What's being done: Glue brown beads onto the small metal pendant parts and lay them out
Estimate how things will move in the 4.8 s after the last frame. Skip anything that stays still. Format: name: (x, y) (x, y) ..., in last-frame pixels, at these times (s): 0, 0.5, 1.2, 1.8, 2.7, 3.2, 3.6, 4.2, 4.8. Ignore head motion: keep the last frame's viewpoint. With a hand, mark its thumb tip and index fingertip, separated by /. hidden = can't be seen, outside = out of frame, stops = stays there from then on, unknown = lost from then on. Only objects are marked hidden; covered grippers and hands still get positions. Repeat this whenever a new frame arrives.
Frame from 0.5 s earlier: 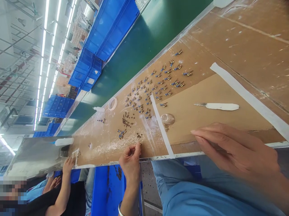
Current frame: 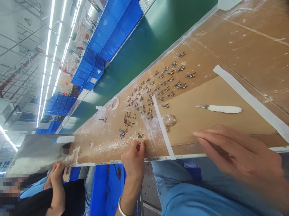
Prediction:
small metal pendant part: (140, 142) (137, 147) (138, 145) (138, 143) (141, 143) (139, 143) (139, 142) (137, 151) (141, 163)
left hand: (141, 142)/(142, 147) (136, 147)/(137, 148) (137, 145)/(137, 145) (138, 144)/(139, 144) (141, 143)/(143, 146) (140, 144)/(139, 144) (140, 144)/(140, 145) (136, 150)/(137, 149) (141, 161)/(142, 160)
right hand: (201, 136)/(197, 134) (194, 144)/(189, 141) (161, 158)/(155, 156) (162, 158)/(156, 155) (161, 157)/(156, 154) (162, 158)/(156, 155) (162, 158)/(156, 155) (158, 157)/(154, 156) (149, 165)/(145, 163)

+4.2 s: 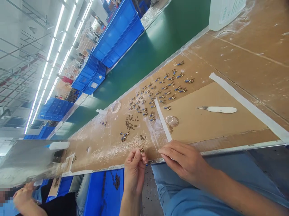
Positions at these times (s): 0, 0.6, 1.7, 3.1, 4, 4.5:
small metal pendant part: (142, 151) (149, 160) (144, 170) (151, 177) (128, 113) (126, 105)
left hand: (140, 150)/(141, 150) (147, 160)/(147, 160) (147, 170)/(147, 168) (152, 181)/(154, 182) (132, 111)/(131, 113) (130, 112)/(128, 108)
right hand: (164, 155)/(160, 154) (156, 163)/(151, 161) (159, 168)/(151, 168) (164, 173)/(155, 175) (173, 154)/(165, 151) (199, 127)/(186, 115)

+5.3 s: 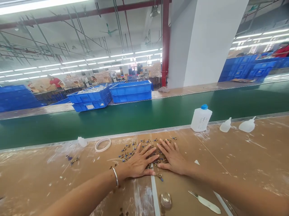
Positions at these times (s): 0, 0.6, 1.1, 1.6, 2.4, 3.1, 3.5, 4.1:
batch of beaded metal pendants: (151, 156) (148, 122) (152, 123) (152, 123) (161, 121) (168, 119) (179, 125) (179, 125)
left hand: (156, 174)/(160, 155) (150, 123)/(150, 118) (122, 157)/(125, 144) (131, 163)/(135, 143) (143, 116)/(142, 115) (158, 112)/(156, 111) (136, 131)/(135, 129) outside
right hand: (158, 165)/(157, 144) (152, 121)/(153, 117) (174, 144)/(175, 132) (156, 180)/(145, 157) (156, 121)/(157, 118) (168, 125)/(170, 121) (166, 127)/(169, 122) outside/(204, 215)

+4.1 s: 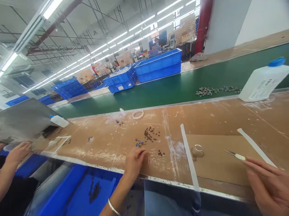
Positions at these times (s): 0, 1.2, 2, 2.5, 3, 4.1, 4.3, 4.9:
left hand: (145, 151)/(148, 151) (163, 157)/(161, 167) (159, 152)/(162, 153) (156, 155)/(160, 157) (160, 153)/(163, 153) (162, 157)/(165, 158) (162, 156)/(166, 158) (165, 151)/(164, 156)

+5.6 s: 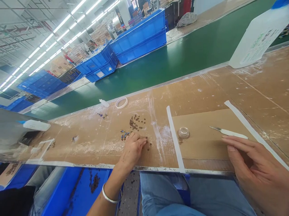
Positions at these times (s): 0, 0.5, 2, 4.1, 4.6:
left hand: (144, 140)/(148, 143) (144, 144)/(148, 145) (143, 141)/(148, 141) (119, 135)/(123, 131) (119, 136)/(121, 137)

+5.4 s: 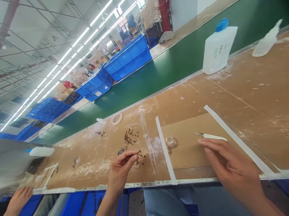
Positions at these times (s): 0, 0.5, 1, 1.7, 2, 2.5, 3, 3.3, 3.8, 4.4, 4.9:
small metal pendant part: (140, 154) (162, 143) (167, 137) (155, 141) (134, 160) (137, 164) (141, 163) (142, 163) (142, 163) (143, 161) (170, 187)
left hand: (136, 156)/(136, 152) (158, 144)/(162, 145) (165, 139)/(168, 140) (153, 144)/(156, 145) (133, 162)/(134, 161) (134, 166)/(137, 165) (138, 165)/(142, 165) (139, 165)/(143, 166) (140, 165)/(143, 165) (141, 164)/(144, 162) (163, 192)/(170, 191)
right hand: (207, 149)/(198, 142) (208, 147)/(200, 141) (210, 147)/(202, 141) (211, 149)/(204, 142) (208, 150)/(201, 143) (203, 151)/(196, 144) (205, 151)/(197, 144) (204, 151)/(197, 144) (204, 150)/(197, 144) (209, 159)/(202, 152) (178, 190)/(173, 187)

